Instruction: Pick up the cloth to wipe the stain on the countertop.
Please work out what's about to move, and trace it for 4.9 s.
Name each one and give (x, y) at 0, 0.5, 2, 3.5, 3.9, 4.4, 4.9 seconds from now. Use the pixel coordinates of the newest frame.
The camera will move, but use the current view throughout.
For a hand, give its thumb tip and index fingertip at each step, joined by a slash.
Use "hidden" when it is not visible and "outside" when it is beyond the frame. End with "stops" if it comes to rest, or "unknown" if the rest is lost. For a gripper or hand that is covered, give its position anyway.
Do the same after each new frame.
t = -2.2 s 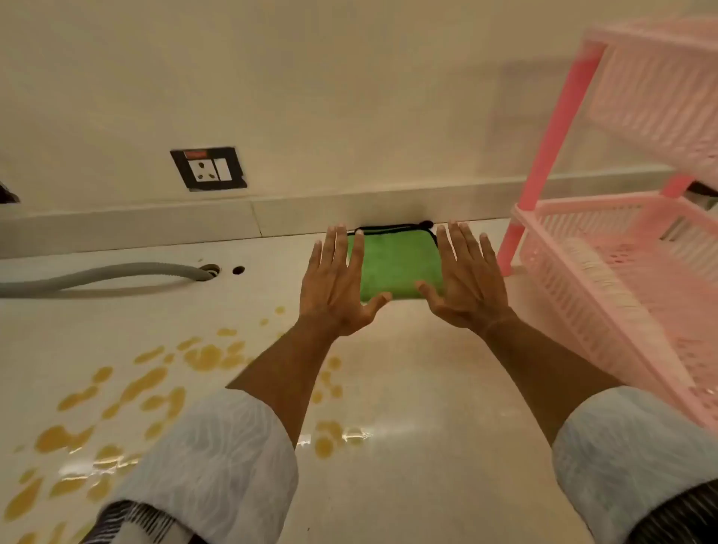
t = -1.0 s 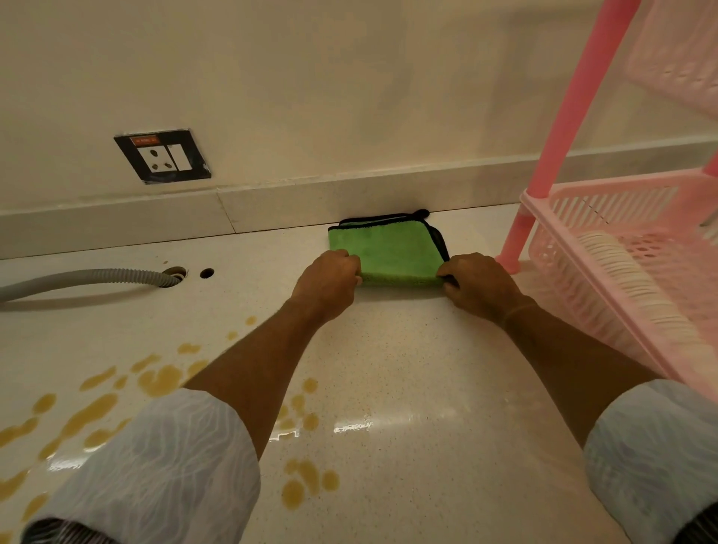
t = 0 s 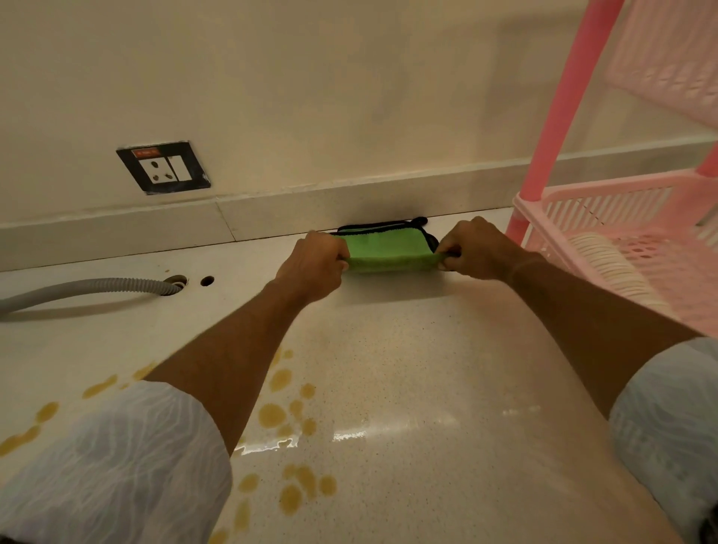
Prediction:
green cloth with black trim: (387, 248) (370, 253) outside outside (17, 450) outside (39, 473)
left hand: (341, 261)/(342, 265) (302, 220)/(306, 211) outside outside outside stops
right hand: (443, 263)/(439, 260) (433, 232)/(428, 221) outside outside/(1, 402) outside outside outside/(28, 394)

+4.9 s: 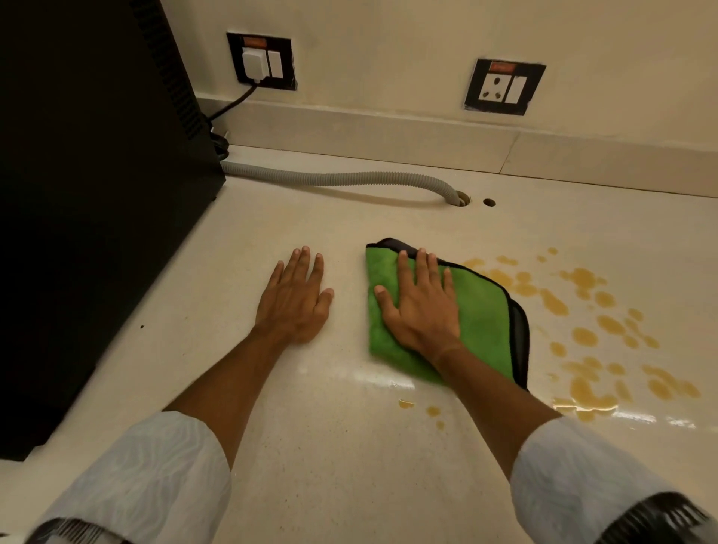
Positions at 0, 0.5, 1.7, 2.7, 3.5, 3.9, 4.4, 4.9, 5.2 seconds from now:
green cloth with black trim: (447, 316) (489, 346) (498, 320) (566, 350) (575, 293) (605, 334) (592, 353) (590, 355) (661, 377)
left hand: (326, 287)/(315, 251) (326, 288)/(315, 251) (394, 294)/(381, 253) (395, 294)/(381, 254) (418, 291)/(399, 249) stops
right hand: (379, 290)/(405, 255) (422, 311)/(450, 277) (438, 296)/(447, 260) (508, 303)/(541, 278) (527, 260)/(563, 240) (551, 298)/(588, 276) (598, 341)/(633, 320) (590, 342)/(619, 314) (651, 356)/(704, 348)

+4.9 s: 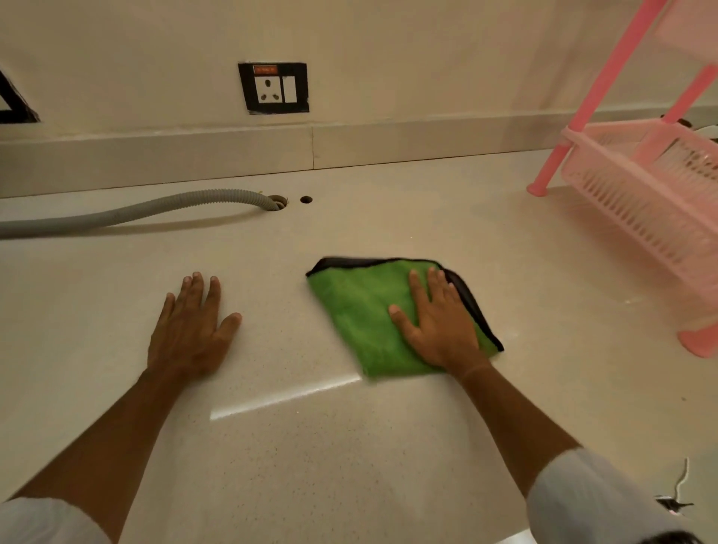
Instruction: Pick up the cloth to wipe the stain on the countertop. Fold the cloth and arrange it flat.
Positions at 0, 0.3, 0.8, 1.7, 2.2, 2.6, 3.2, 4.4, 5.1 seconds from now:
green cloth with black trim: (404, 316) (461, 315) (356, 332) (342, 293) (299, 310) (290, 328) (294, 330) (292, 331) (296, 322)
left hand: (233, 311)/(207, 274) (234, 310)/(208, 274) (233, 312)/(209, 274) (209, 313)/(185, 273) (187, 326)/(160, 287) (178, 315)/(158, 281) (209, 276)/(186, 255) (237, 264)/(205, 262) (253, 243)/(276, 229)
right hand: (396, 306)/(420, 273) (448, 300)/(484, 280) (342, 324)/(371, 284) (326, 290)/(359, 261) (284, 303)/(318, 269) (277, 318)/(314, 278) (325, 277)/(338, 253) (318, 265)/(310, 267) (328, 260)/(312, 257)

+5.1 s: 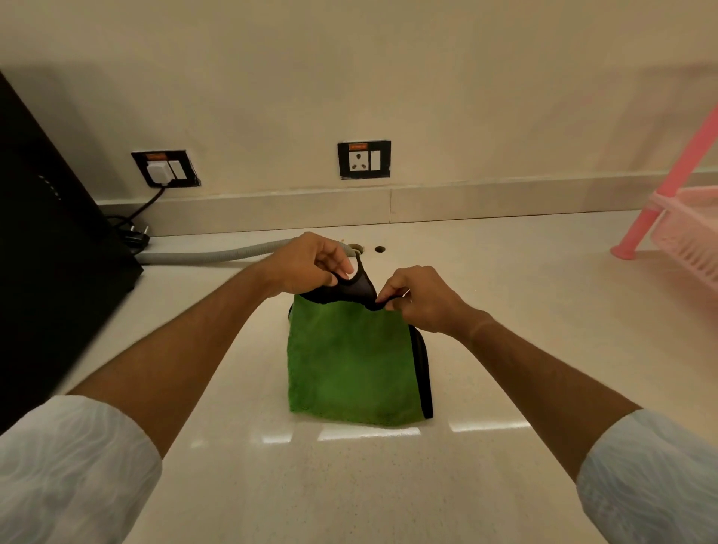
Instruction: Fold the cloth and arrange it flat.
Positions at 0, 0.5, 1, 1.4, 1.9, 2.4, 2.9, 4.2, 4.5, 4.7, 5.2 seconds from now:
green cloth with black trim: (357, 354) (358, 359) (359, 357) (364, 350) (363, 360) (364, 358) (365, 350) (369, 296) (365, 364) (365, 371) (367, 339)
left hand: (330, 285)/(349, 275) (342, 296)/(360, 285) (310, 302)/(313, 289) (276, 276)/(289, 264) (331, 306)/(361, 274) (356, 314)/(377, 292) (330, 320)/(330, 314) (277, 260)/(282, 258) (282, 410)/(281, 405) (289, 391)/(288, 383) (311, 293)/(314, 285)
right hand: (390, 305)/(376, 300) (382, 303)/(368, 301) (391, 291)/(381, 279) (408, 286)/(396, 269) (402, 295)/(385, 279) (402, 293)/(387, 278) (409, 282)/(397, 263) (438, 267)/(442, 244) (447, 403)/(430, 390) (434, 391)/(422, 379) (410, 297)/(405, 290)

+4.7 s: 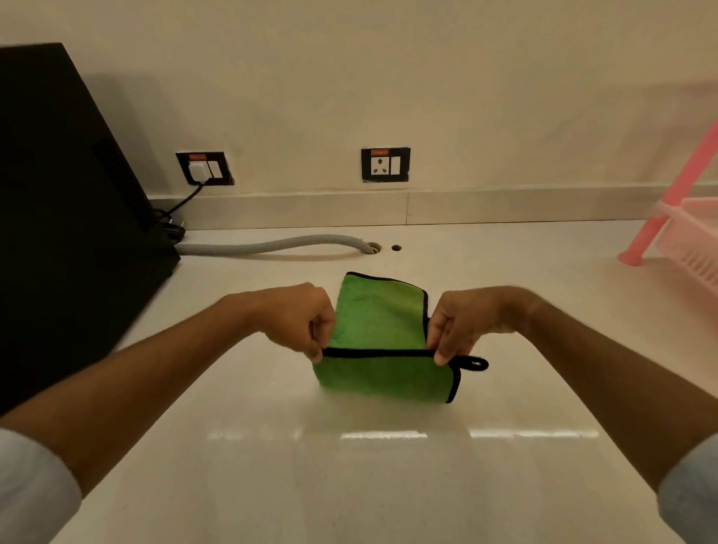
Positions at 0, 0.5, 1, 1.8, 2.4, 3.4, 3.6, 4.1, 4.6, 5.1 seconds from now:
green cloth with black trim: (385, 345) (384, 325) (386, 322) (385, 312) (402, 283) (603, 247) (612, 248) (571, 259) (551, 275) (551, 269)
left hand: (318, 359)/(318, 352) (335, 282)/(338, 274) (343, 279)/(347, 272) (347, 265)/(349, 258) (366, 236)/(369, 227) (555, 203)/(552, 196) (567, 206)/(562, 200) (529, 221)/(525, 218) (516, 237)/(504, 224) (548, 265)/(527, 239)
right hand: (445, 366)/(435, 356) (424, 289)/(421, 283) (413, 283)/(414, 280) (411, 285)/(414, 278) (452, 264)/(461, 257) (649, 215)/(646, 206) (654, 217)/(649, 209) (595, 229)/(597, 223) (567, 235)/(558, 227) (555, 264)/(559, 242)

